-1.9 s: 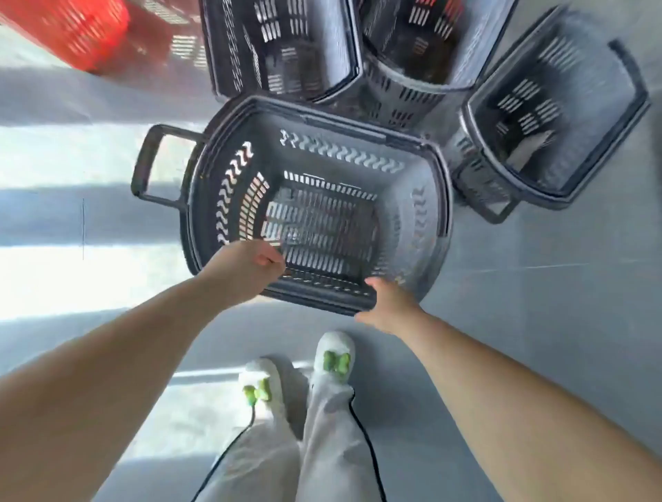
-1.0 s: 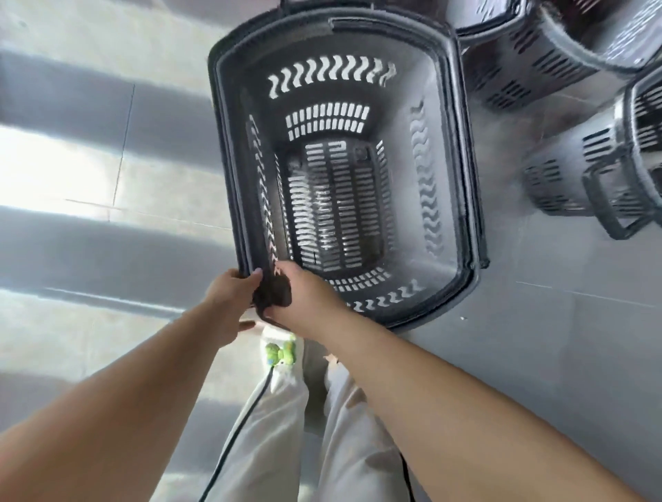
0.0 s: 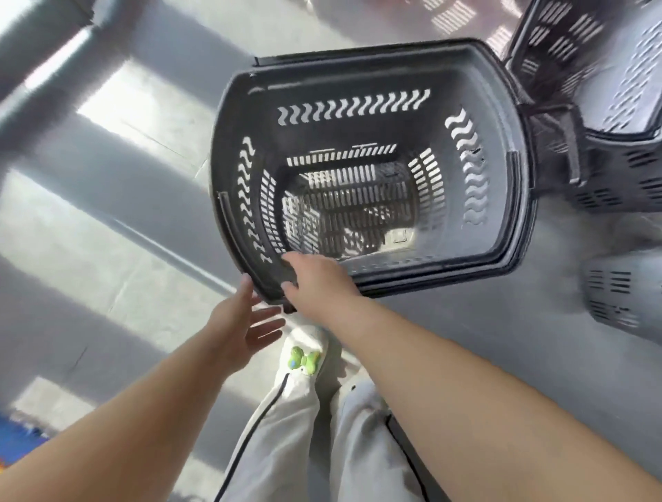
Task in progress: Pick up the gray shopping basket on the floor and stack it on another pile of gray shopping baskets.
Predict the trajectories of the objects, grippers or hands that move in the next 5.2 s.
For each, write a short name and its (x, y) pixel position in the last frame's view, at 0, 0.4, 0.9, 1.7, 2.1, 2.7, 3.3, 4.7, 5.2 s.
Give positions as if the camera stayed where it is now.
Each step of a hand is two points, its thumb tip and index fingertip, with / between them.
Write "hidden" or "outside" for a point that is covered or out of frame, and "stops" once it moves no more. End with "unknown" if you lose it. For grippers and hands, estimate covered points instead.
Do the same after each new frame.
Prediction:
gray shopping basket with wavy slots: (370, 176) (351, 152) (329, 166) outside hidden hidden hidden outside outside
left hand: (255, 276)/(272, 299) (217, 217)/(220, 231) (322, 261)/(317, 271) (253, 215)/(238, 192) unknown
right hand: (287, 277)/(285, 256) (451, 236)/(493, 204) (417, 236)/(444, 248) (511, 257)/(542, 267) unknown

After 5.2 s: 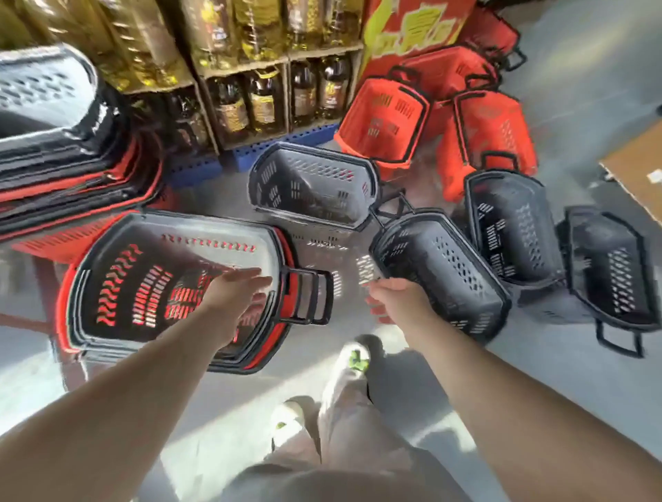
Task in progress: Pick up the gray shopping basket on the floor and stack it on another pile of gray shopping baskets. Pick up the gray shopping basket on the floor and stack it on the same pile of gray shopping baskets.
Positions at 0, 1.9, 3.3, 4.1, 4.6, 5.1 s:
gray shopping basket: (442, 274) (441, 300) (403, 288) (436, 305) (497, 302) (495, 241)
left hand: (270, 280)/(265, 269) (390, 331)/(381, 312) (347, 312)/(335, 319) (409, 325)/(404, 324) (446, 312)/(437, 314) (435, 270)/(423, 282)
right hand: (370, 291)/(366, 290) (475, 362)/(485, 366) (451, 318)/(470, 311) (477, 349)/(482, 355) (543, 362)/(554, 374) (569, 287)/(558, 283)

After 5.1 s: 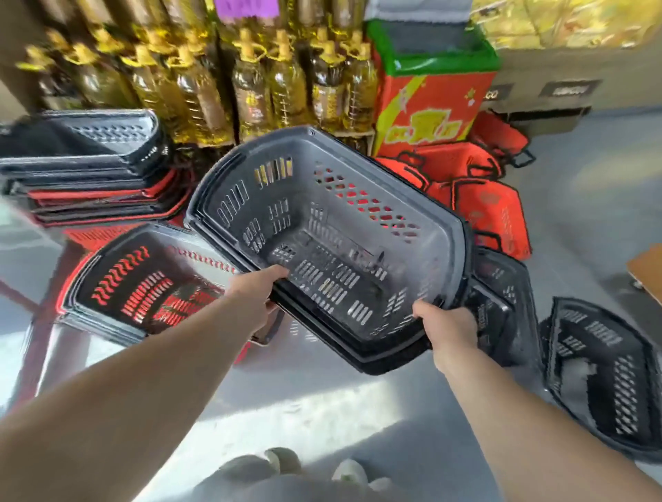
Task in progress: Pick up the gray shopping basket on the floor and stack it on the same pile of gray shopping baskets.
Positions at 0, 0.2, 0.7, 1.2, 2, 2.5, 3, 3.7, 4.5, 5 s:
gray shopping basket: (331, 248) (260, 216) (95, 211) (120, 253) (143, 324) stops
gray shopping basket with white paper inside: (605, 375) (605, 375) (605, 375) (605, 375) (605, 375) (605, 375) (605, 375) (605, 375) (635, 384) (637, 408)
right hand: (414, 310)/(420, 312) (351, 265)/(360, 265) (176, 246)/(207, 250) (182, 273)/(208, 279) (238, 272)/(248, 267) (492, 351)/(489, 347) (660, 421)/(651, 421) (636, 410)/(636, 419) (642, 451)/(644, 465) (626, 481)/(628, 488)

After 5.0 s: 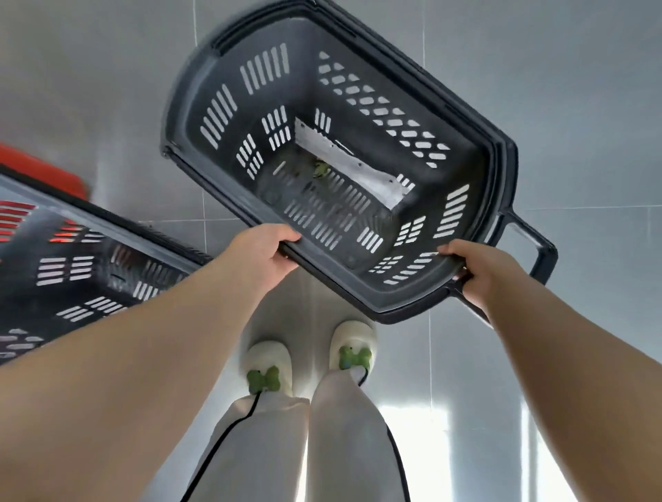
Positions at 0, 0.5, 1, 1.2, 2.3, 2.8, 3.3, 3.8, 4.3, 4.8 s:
gray shopping basket with white paper inside: (339, 164) (295, 64) hidden hidden hidden hidden hidden outside outside outside
left hand: (301, 240)/(298, 231) (139, 258)/(125, 219) unknown
right hand: (433, 253)/(440, 250) (493, 337)/(492, 302) unknown

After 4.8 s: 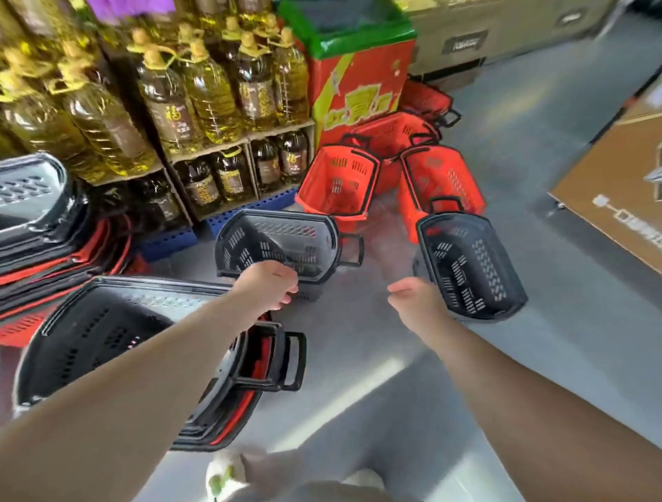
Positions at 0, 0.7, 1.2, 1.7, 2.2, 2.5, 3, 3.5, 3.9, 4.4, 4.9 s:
gray shopping basket: (471, 267) (471, 267) (471, 267) (465, 261) (491, 273) (491, 275) (474, 268) (455, 275) (450, 278) (467, 259) (456, 202)
left hand: (292, 274)/(300, 281) (458, 228)/(459, 233) (457, 254)/(461, 252) (443, 289)/(426, 282) (449, 265)/(443, 253) (442, 275)/(421, 266) (434, 279)/(433, 283) (417, 259)/(419, 266) (447, 290)/(443, 291) (468, 260)/(466, 257) (464, 211)/(463, 202)
right hand: (395, 297)/(386, 289) (537, 285)/(531, 284) (512, 296)/(518, 300) (513, 295)/(521, 298) (503, 317)/(504, 329) (465, 303)/(461, 310) (489, 295)/(485, 299) (507, 307)/(525, 313) (503, 308)/(509, 312) (541, 286)/(548, 291) (572, 229)/(576, 226)

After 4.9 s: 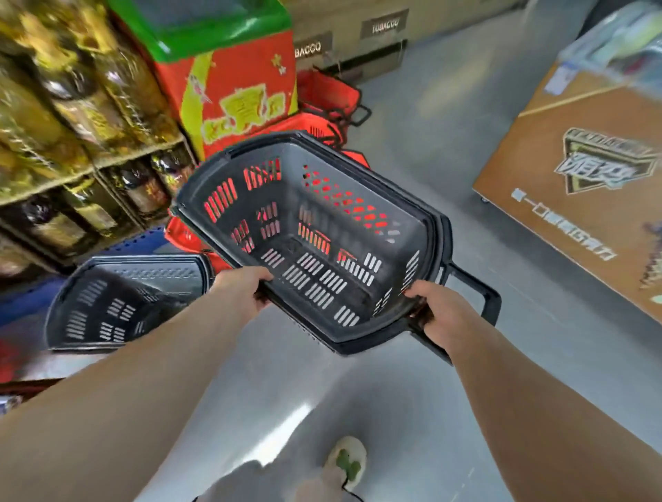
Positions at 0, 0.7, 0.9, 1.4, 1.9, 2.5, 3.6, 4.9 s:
gray shopping basket: (312, 240) (26, 278) outside outside outside outside stops
gray shopping basket: (129, 302) (129, 302) (129, 302) (129, 302) (129, 302) (129, 302) (129, 302) (34, 242)
left hand: (272, 280)/(266, 271) outside outside outside outside outside (109, 325)/(106, 327) outside
right hand: (404, 295)/(406, 291) (11, 366)/outside outside outside outside outside/(4, 376) (195, 299)/(215, 298) (125, 264)/(122, 256)

